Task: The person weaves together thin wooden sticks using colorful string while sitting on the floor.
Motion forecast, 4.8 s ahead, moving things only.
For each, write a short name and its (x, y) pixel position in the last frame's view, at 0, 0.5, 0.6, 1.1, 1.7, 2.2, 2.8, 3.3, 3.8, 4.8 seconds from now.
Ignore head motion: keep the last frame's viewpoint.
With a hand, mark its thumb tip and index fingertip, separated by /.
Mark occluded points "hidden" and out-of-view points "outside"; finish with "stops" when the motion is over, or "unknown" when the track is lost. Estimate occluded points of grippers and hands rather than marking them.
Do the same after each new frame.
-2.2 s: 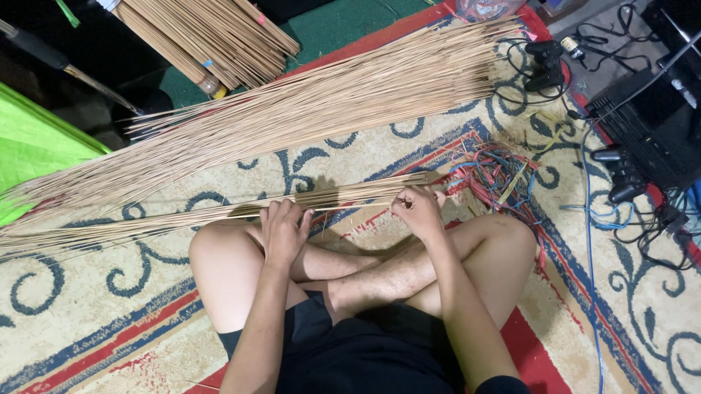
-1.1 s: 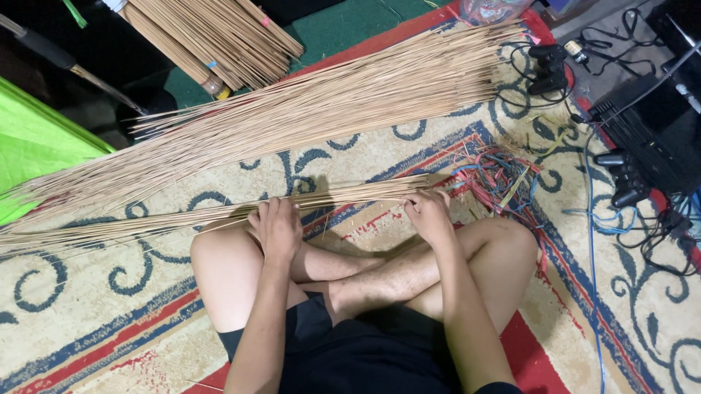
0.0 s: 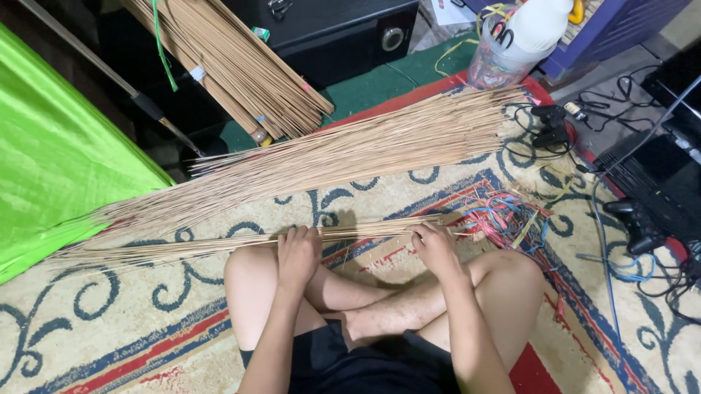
left hand: (320, 240)/(314, 240) (321, 243)/(315, 245) (330, 246)/(325, 247) (308, 241)/(300, 246) (319, 243)/(312, 247) (322, 246)/(314, 250) (324, 247)/(315, 251) (323, 247)/(315, 250) (323, 247)/(314, 250) (317, 244)/(309, 244)
right hand: (411, 236)/(409, 234) (395, 243)/(390, 239) (381, 246)/(376, 244) (425, 234)/(427, 233) (405, 241)/(407, 240) (408, 239)/(409, 240) (412, 240)/(411, 240) (414, 244)/(412, 241) (414, 244)/(412, 243) (419, 241)/(419, 245)

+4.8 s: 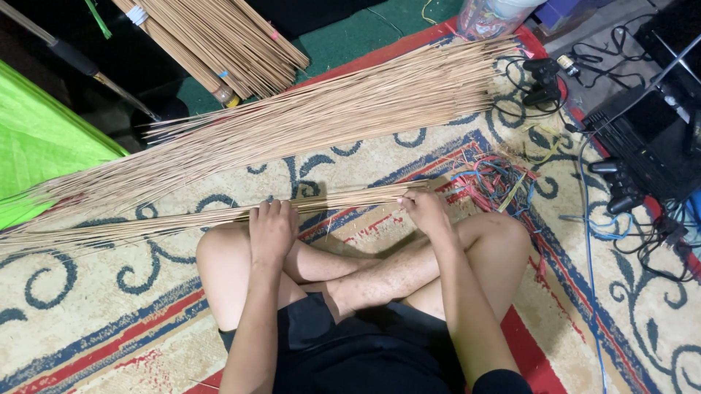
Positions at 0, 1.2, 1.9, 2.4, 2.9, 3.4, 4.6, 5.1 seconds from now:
left hand: (294, 212)/(287, 212) (300, 213)/(293, 216) (304, 211)/(294, 216) (304, 208)/(294, 213) (308, 212)/(300, 217) (306, 209)/(296, 214) (316, 217)/(305, 221) (316, 216)/(300, 214)
right hand: (401, 206)/(401, 209) (391, 205)/(392, 208) (394, 199)/(396, 203) (389, 206)/(390, 208) (383, 209)/(384, 206) (386, 212)/(386, 208) (380, 220)/(378, 221) (382, 213)/(383, 213)

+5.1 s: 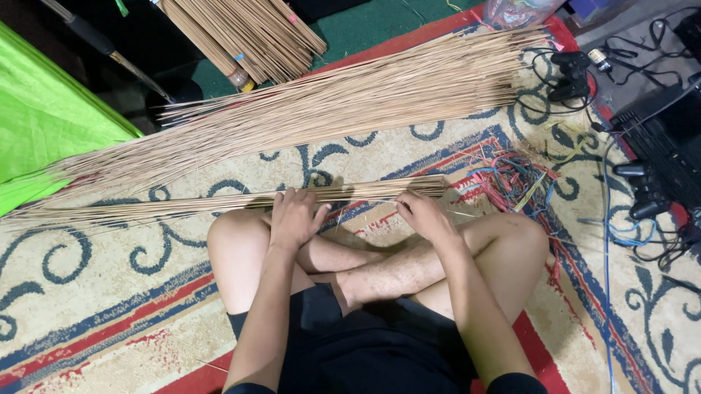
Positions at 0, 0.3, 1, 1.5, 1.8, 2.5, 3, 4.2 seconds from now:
left hand: (329, 208)/(313, 204) (329, 208)/(316, 209) (320, 201)/(308, 199) (321, 202)/(308, 204) (318, 200)/(305, 200) (320, 201)/(310, 203) (311, 198)/(304, 203) (318, 202)/(308, 204)
right hand: (397, 207)/(397, 208) (393, 215)/(396, 216) (402, 202)/(402, 204) (399, 202)/(399, 200) (407, 196)/(407, 195) (406, 198)/(402, 196) (413, 195)/(410, 194) (397, 202)/(407, 215)

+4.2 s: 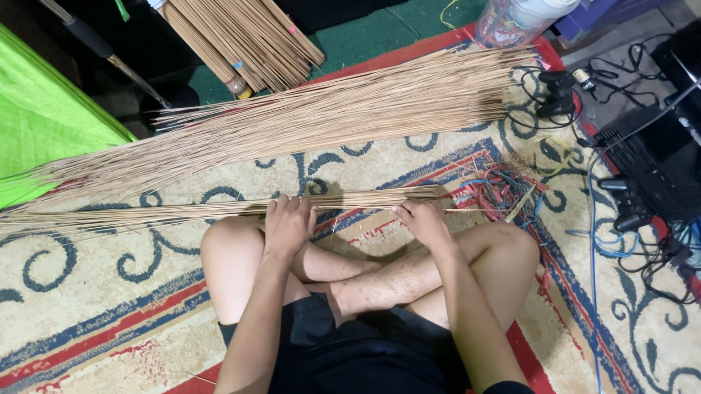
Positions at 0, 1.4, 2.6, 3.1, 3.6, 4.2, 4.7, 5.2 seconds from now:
left hand: (314, 208)/(304, 210) (306, 207)/(293, 208) (312, 214)/(296, 214) (311, 215)/(294, 215) (319, 215)/(301, 214) (300, 205)/(288, 206) (302, 209)/(295, 209) (316, 214)/(306, 214)
right hand: (393, 209)/(403, 222) (406, 213)/(403, 214) (397, 223)/(394, 222) (397, 216)/(397, 220) (386, 228)/(386, 227) (401, 201)/(403, 204) (400, 210)/(399, 213) (401, 206)/(403, 212)

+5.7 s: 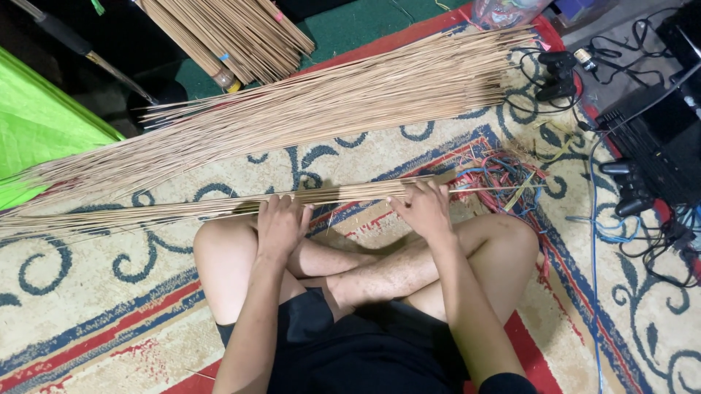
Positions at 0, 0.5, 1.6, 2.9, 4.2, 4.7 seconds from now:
small bundle of thin wooden sticks: (237, 206) (235, 206) (242, 208) (237, 224) (240, 211) (246, 213)
left hand: (311, 209)/(297, 209) (312, 211)/(299, 210) (298, 197)/(288, 201) (308, 219)/(304, 204) (297, 210)/(286, 213) (303, 214)/(296, 212)
right hand: (385, 199)/(408, 201) (390, 206)/(397, 214) (425, 185)/(421, 188) (412, 218)/(409, 201) (423, 193)/(437, 168) (464, 159)/(452, 157)

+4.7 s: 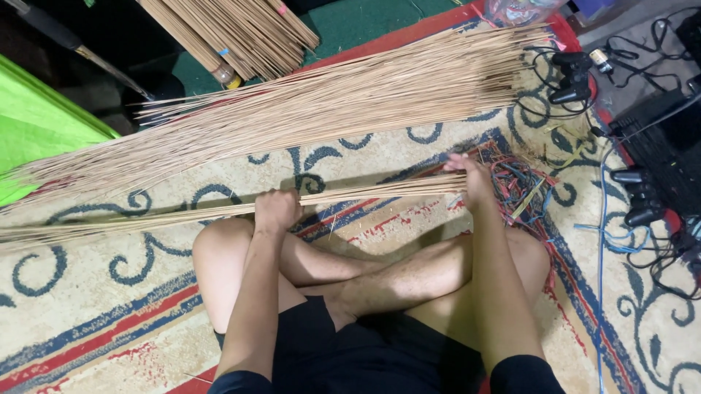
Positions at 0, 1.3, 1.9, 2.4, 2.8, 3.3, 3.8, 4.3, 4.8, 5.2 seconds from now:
left hand: (298, 212)/(291, 210) (301, 215)/(293, 216) (311, 213)/(303, 208) (301, 220)/(297, 216) (297, 205)/(294, 198) (303, 219)/(300, 218) (299, 218)/(294, 214) (286, 212)/(277, 212) stops
right hand: (466, 159)/(454, 157) (478, 155)/(455, 163) (482, 157)/(476, 164) (484, 156)/(457, 167) (440, 170)/(448, 172) (519, 156)/(490, 149) (443, 166)/(432, 181) (403, 194)/(420, 190) (421, 206)/(426, 203) (424, 206)/(426, 205)

